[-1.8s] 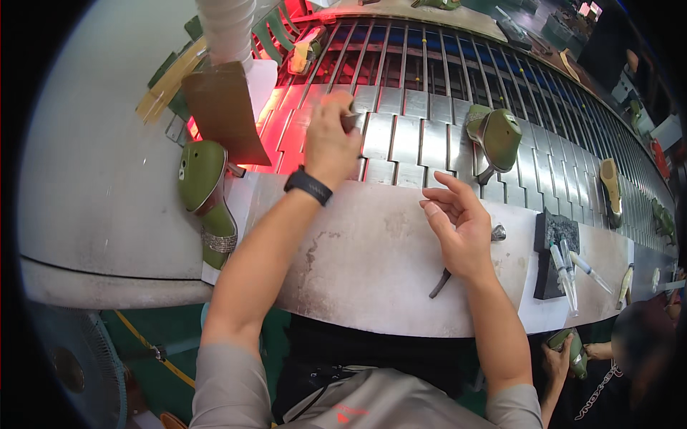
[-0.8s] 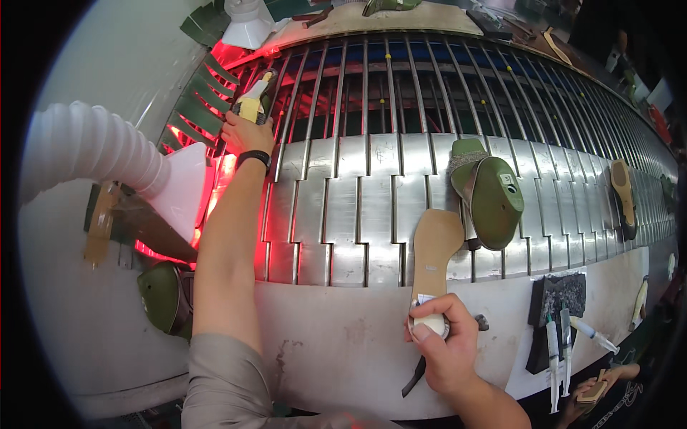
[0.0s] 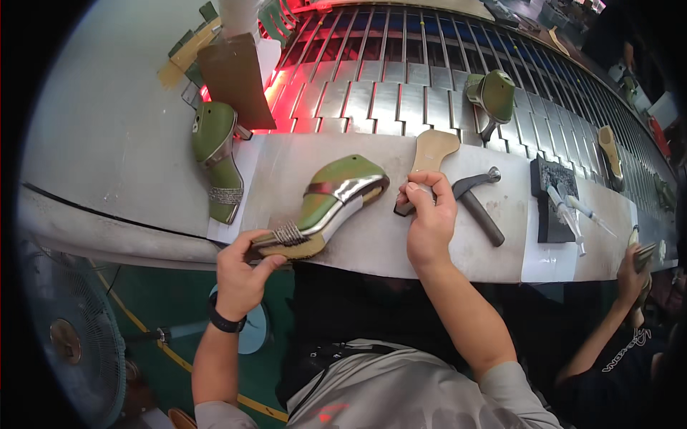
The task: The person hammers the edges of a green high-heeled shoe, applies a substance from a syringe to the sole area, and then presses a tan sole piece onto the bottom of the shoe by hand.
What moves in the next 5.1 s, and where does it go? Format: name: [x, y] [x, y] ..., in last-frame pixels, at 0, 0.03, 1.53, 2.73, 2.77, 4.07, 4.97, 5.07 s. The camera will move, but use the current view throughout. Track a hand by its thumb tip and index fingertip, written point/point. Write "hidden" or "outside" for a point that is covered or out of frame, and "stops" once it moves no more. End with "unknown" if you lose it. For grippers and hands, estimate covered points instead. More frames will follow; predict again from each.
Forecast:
green high-heeled shoe on a last with metallic straps: [327, 206] [323, 207] [354, 180] [359, 176] [359, 175] [361, 181] [312, 231] [301, 238]
tan sole with metallic high heel: [427, 166] [430, 164] [410, 174] [416, 179] [417, 179] [438, 229] [357, 307] [353, 307]
left hand: [281, 255]/[268, 227] [277, 255]/[265, 230] [329, 123]/[366, 128] [333, 124]/[366, 128] [332, 124]/[366, 127] [336, 126]/[368, 124] [336, 233]/[366, 181] [308, 247]/[365, 200]
right hand: [411, 179]/[411, 174] [412, 184]/[413, 177] [430, 196]/[429, 209] [430, 215]/[433, 213] [432, 217]/[436, 213] [438, 223]/[434, 223] [384, 315]/[361, 314] [377, 316]/[355, 320]

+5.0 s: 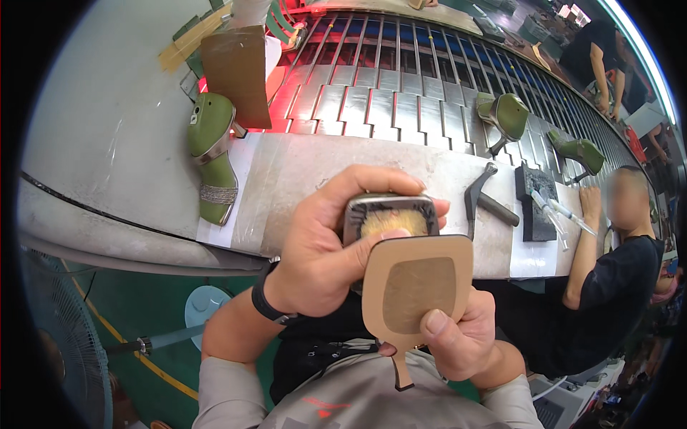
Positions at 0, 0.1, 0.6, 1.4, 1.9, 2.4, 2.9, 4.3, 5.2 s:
green high-heeled shoe on a last with metallic straps: [389, 223] [389, 229] [384, 259] [387, 248] [407, 231] [378, 276] [351, 273] [382, 210] [390, 199]
tan sole with metallic high heel: [413, 300] [409, 301] [402, 306] [437, 252] [450, 241] [394, 327] [344, 324] [377, 249] [396, 232]
left hand: [397, 227]/[410, 179] [378, 241]/[411, 197] [391, 337]/[419, 234] [386, 159]/[441, 155] [428, 211]/[444, 147] [352, 290]/[376, 270] [345, 277]/[305, 253] [353, 249]/[355, 229] [377, 229]/[375, 218]
right hand: [422, 309]/[394, 311] [414, 310]/[388, 318] [408, 325]/[386, 328] [459, 246]/[418, 249] [473, 232]/[432, 232] [396, 340]/[387, 346] [354, 352]/[356, 342] [395, 248]/[408, 240] [407, 238]/[422, 229]

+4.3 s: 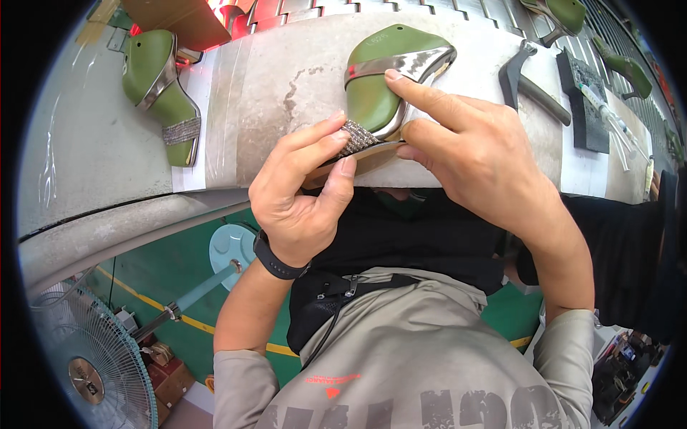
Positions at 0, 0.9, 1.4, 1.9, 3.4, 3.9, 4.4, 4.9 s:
green high-heeled shoe on a last with metallic straps: [381, 94] [391, 78] [382, 107] [313, 120] [363, 122] [370, 122] [358, 142] [357, 153]
tan sole with metallic high heel: [381, 152] [407, 125] [437, 120] [330, 178] [395, 120] [399, 121] [385, 142] [384, 141]
left hand: [347, 157]/[342, 128] [378, 124]/[372, 108] [405, 34]/[412, 15] [225, 88]/[346, 97] [352, 0]/[395, 21] [358, 4]/[394, 26] [336, 41]/[390, 44] [368, 31]/[401, 40]
right hand: [409, 149]/[427, 136] [426, 133]/[447, 119] [510, 77]/[506, 27] [368, 199]/[344, 165] [357, 77]/[408, 91] [374, 85]/[411, 91] [388, 165]/[434, 159] [384, 162]/[423, 158]

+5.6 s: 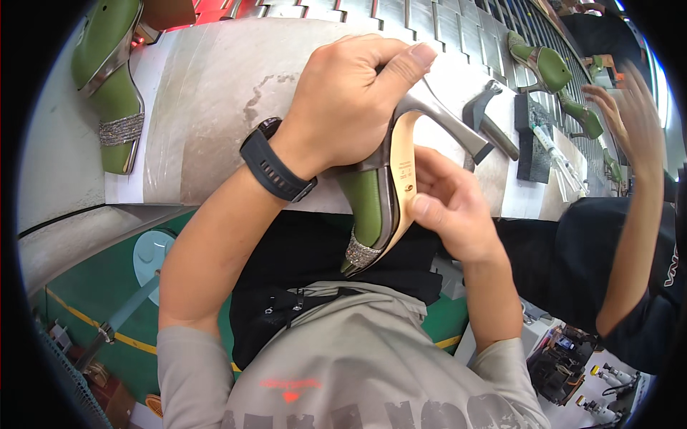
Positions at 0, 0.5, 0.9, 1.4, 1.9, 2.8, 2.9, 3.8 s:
green high-heeled shoe on a last with metallic straps: [376, 177] [374, 176] [308, 160] [280, 172] [223, 167] [206, 158] [209, 155] [235, 135]
tan sole with metallic high heel: [405, 166] [402, 165] [317, 200] [286, 207] [232, 210] [227, 211] [229, 209] [238, 187]
left hand: [428, 51]/[415, 69] [431, 82]/[418, 64] [289, 230]/[213, 175] [278, 232]/[230, 183] [250, 202]/[210, 165] [254, 206]/[212, 173] [256, 204]/[212, 169] [258, 204]/[224, 149]
right hand: [404, 194]/[390, 139] [382, 151]/[380, 107] [357, 208]/[368, 129] [328, 204]/[305, 154] [237, 211]/[247, 187] [238, 197]/[236, 155] [237, 196]/[234, 149] [257, 180]/[232, 107]

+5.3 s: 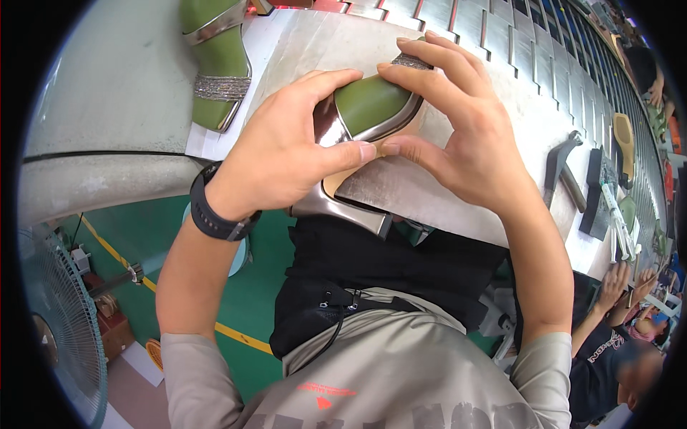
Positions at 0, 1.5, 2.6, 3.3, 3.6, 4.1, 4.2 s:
green high-heeled shoe on a last with metallic straps: [354, 120] [502, 183] [493, 188] [494, 186] [483, 182] stops
tan sole with metallic high heel: [354, 166] [511, 208] [506, 211] [500, 207] [479, 215] [488, 211] [487, 211]
dark cobbler's hammer: [561, 169] [596, 207] [586, 241] [514, 278] [510, 280] [491, 286] [489, 288]
left hand: [369, 147]/[359, 77] [488, 214]/[542, 124] [483, 213]/[534, 129] [480, 209]/[541, 129] [483, 183]/[494, 144] [489, 194]/[499, 146] [487, 187]/[497, 144]
right hand: [400, 139]/[389, 68] [573, 200]/[563, 175] [551, 228]/[561, 196] [485, 250]/[511, 225] [477, 252]/[504, 225] [458, 270]/[474, 245] [456, 267]/[474, 242]

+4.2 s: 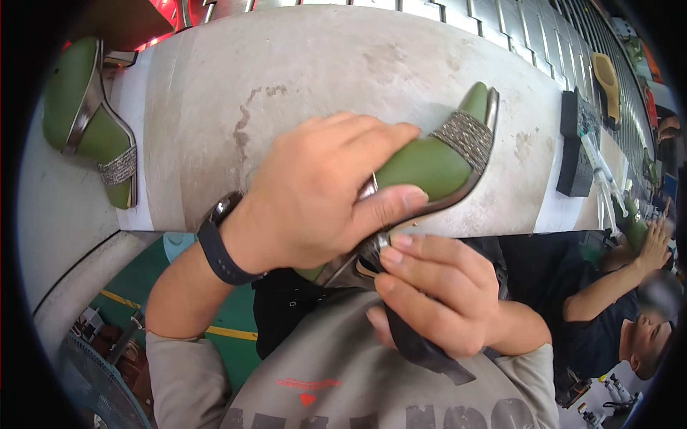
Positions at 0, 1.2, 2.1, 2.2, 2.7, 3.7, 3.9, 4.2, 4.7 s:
green high-heeled shoe on a last with metallic straps: [397, 188] [442, 161] [418, 341] [392, 365] [304, 187] [300, 183] [303, 183] [301, 182] [294, 184]
tan sole with metallic high heel: [408, 225] [474, 194] [494, 371] [463, 394] [347, 173] [347, 171] [349, 173] [345, 167] [340, 164]
dark cobbler's hammer: [413, 327] [578, 257] hidden [585, 426] [460, 305] [454, 353] [434, 367] [463, 343] [499, 280]
left hand: [406, 192]/[413, 129] [449, 200]/[478, 59] [471, 331]/[584, 318] [460, 352]/[535, 371] [367, 236]/[335, 226] [352, 245]/[355, 237] [352, 235]/[354, 232] [369, 234]/[341, 228] [375, 237]/[348, 222]
right hand: [381, 295]/[390, 275] [575, 225]/[570, 185] unknown

